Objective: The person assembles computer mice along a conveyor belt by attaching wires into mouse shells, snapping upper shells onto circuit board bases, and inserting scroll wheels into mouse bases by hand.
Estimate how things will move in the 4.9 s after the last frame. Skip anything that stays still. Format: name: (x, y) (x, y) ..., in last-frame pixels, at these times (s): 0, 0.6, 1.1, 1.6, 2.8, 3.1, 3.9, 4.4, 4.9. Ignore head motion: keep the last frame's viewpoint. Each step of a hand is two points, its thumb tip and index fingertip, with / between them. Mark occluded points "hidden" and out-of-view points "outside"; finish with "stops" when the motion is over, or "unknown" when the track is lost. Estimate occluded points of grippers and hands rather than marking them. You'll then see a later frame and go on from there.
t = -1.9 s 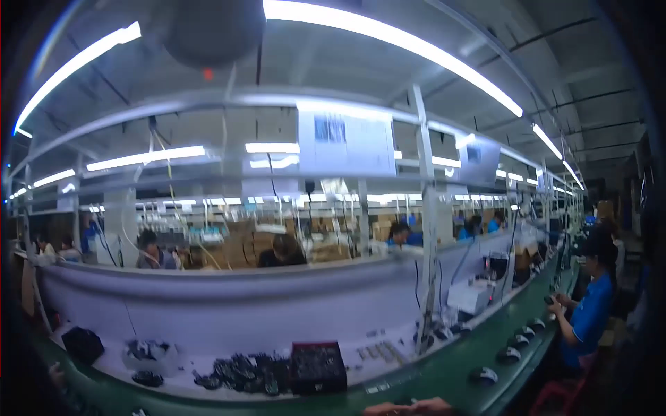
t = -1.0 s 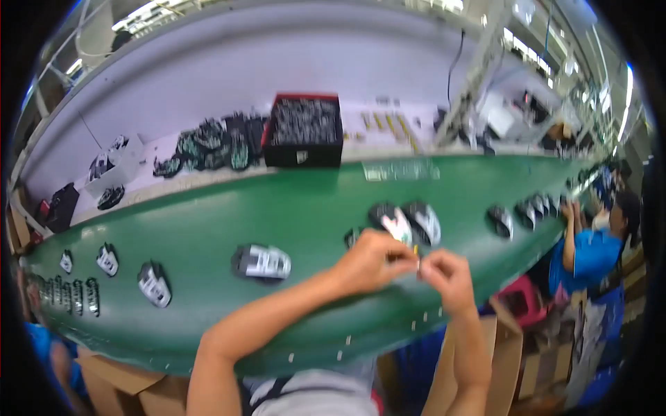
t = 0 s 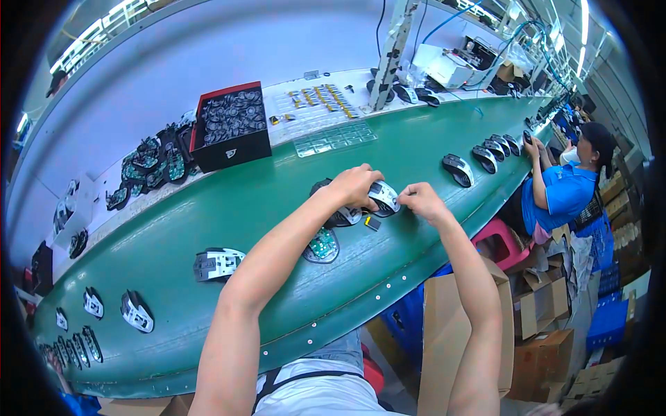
black and white mouse: (382, 198) (383, 201) (385, 201) (389, 202) (397, 199) (392, 197) (416, 240) (419, 222) hidden
left hand: (372, 211)/(379, 181) (372, 214)/(377, 183) (369, 215)/(383, 184) (373, 218)/(391, 185) (379, 216)/(396, 182) (380, 211)/(394, 179) (401, 258)/(405, 227) (421, 229)/(409, 209) (310, 230)/(307, 210)
right hand: (396, 200)/(397, 202) (398, 201)/(401, 201) (402, 202)/(403, 200) (405, 203)/(407, 202) (408, 198)/(411, 197) (409, 196)/(410, 189) (404, 256)/(421, 229) (437, 212)/(433, 204) (437, 152)/(439, 150)

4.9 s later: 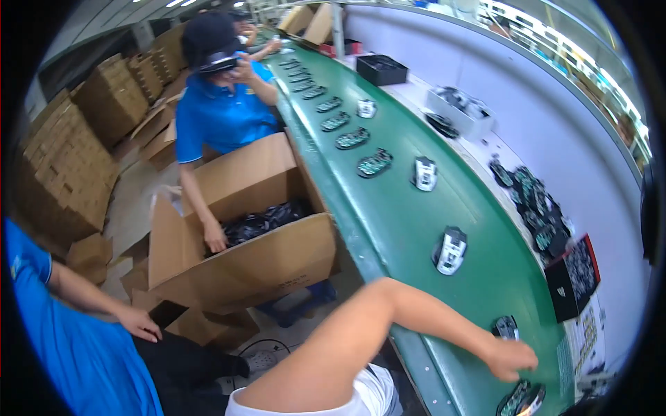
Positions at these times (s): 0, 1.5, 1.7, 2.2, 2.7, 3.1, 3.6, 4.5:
black and white mouse upper shell: (506, 332) (473, 343) (470, 342) (473, 335) (473, 331) (474, 333) (474, 334) (469, 332)
mouse base with green circuit board: (513, 400) (499, 378) (491, 376) (489, 381) stops
black scroll wheel: hidden hidden hidden hidden (583, 274) (571, 307) (514, 390) (503, 375)
left hand: (513, 382)/(527, 375) (451, 359)/(482, 341) (447, 355)/(479, 338) (462, 342)/(487, 325) (468, 338)/(489, 323) (464, 334)/(488, 321) (461, 341)/(487, 336) (479, 376)/(501, 363)

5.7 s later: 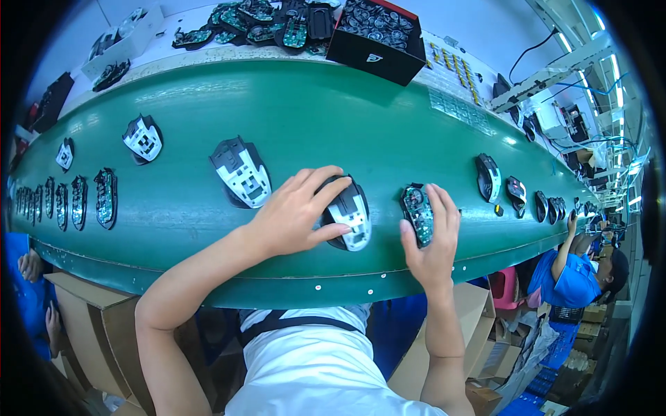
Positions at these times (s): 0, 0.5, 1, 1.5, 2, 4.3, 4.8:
black and white mouse upper shell: (347, 212) (418, 204) (383, 201) (383, 201) (402, 211) hidden hidden
mouse base with green circuit board: (418, 214) (384, 212) (384, 212) (384, 212) (405, 223) hidden hidden
left hand: (342, 225)/(348, 183) (318, 199)/(327, 184) (323, 210)/(330, 195) (345, 239)/(378, 208) (373, 235)/(389, 193) (390, 212)/(383, 194) (394, 211)/(388, 194)
right hand: (394, 230)/(424, 187) (418, 219)/(425, 186) (433, 202)/(439, 169) (464, 213)/(470, 192) (490, 218)/(506, 205) unknown

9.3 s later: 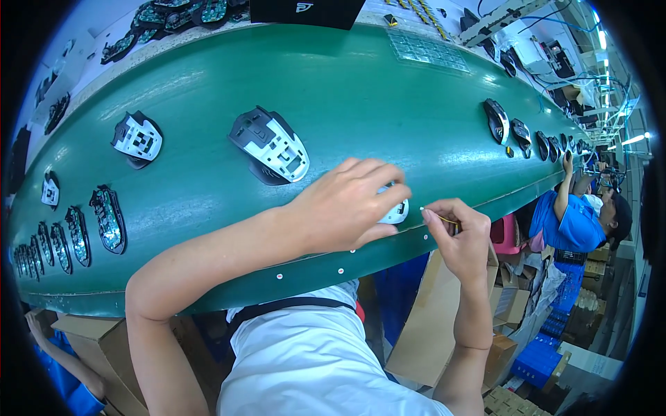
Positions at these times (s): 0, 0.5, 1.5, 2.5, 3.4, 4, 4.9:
black and white mouse upper shell: (387, 205) (378, 202) (373, 208) stops
mouse base with green circuit board: (387, 212) (379, 214) (377, 220) (378, 222) (376, 219) (377, 220) (370, 221)
thin wire with white connector: (437, 215) (424, 209) (425, 205) (427, 206) (422, 202) (422, 200) (416, 202)
left hand: (389, 231)/(405, 200) (357, 228)/(386, 193) (362, 236)/(383, 197) (360, 237)/(382, 199) (360, 232)/(383, 195) stops
right hand: (428, 213)/(429, 210) (411, 207)/(418, 209) (408, 210)/(417, 217) (415, 212)/(420, 213) (414, 213)/(417, 213) (411, 211)/(418, 212) (404, 206)/(410, 206)

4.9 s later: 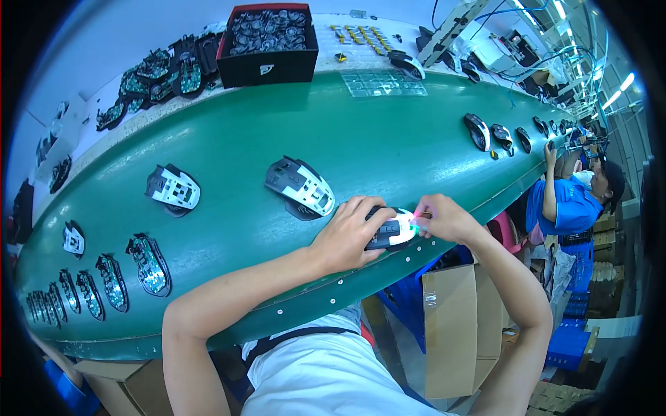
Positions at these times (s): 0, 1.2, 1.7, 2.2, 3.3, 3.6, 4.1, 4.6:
black and white mouse upper shell: (389, 228) (403, 194) (477, 148) stops
mouse base with green circuit board: (389, 238) (402, 203) (476, 152) stops
black and white mouse upper shell: (300, 188) (300, 188) (301, 219) (307, 227) (251, 263) stops
black and silver mouse: (406, 63) (406, 63) (406, 63) (404, 71) (350, 176) stops
mouse base with green circuit board: (150, 264) (150, 264) (150, 264) (150, 264) (163, 269) (171, 267) (177, 274) (189, 271)
small yellow battery with wires: hidden hidden hidden hidden (361, 54) (355, 77) (198, 253) (237, 251)
left hand: (380, 250)/(393, 215) (370, 224)/(392, 187) (308, 241)/(313, 211) (317, 242)/(320, 216) (184, 262)/(161, 232) (206, 264)/(177, 230) (198, 250)/(186, 209) (222, 281)/(197, 235)
right hand: (413, 222)/(418, 221) (407, 214)/(420, 174) (412, 86)/(423, 68) (391, 58)/(412, 68) (361, 57)/(364, 56) (349, 60)/(346, 59) (208, 236)/(196, 233) (243, 249)/(211, 238)

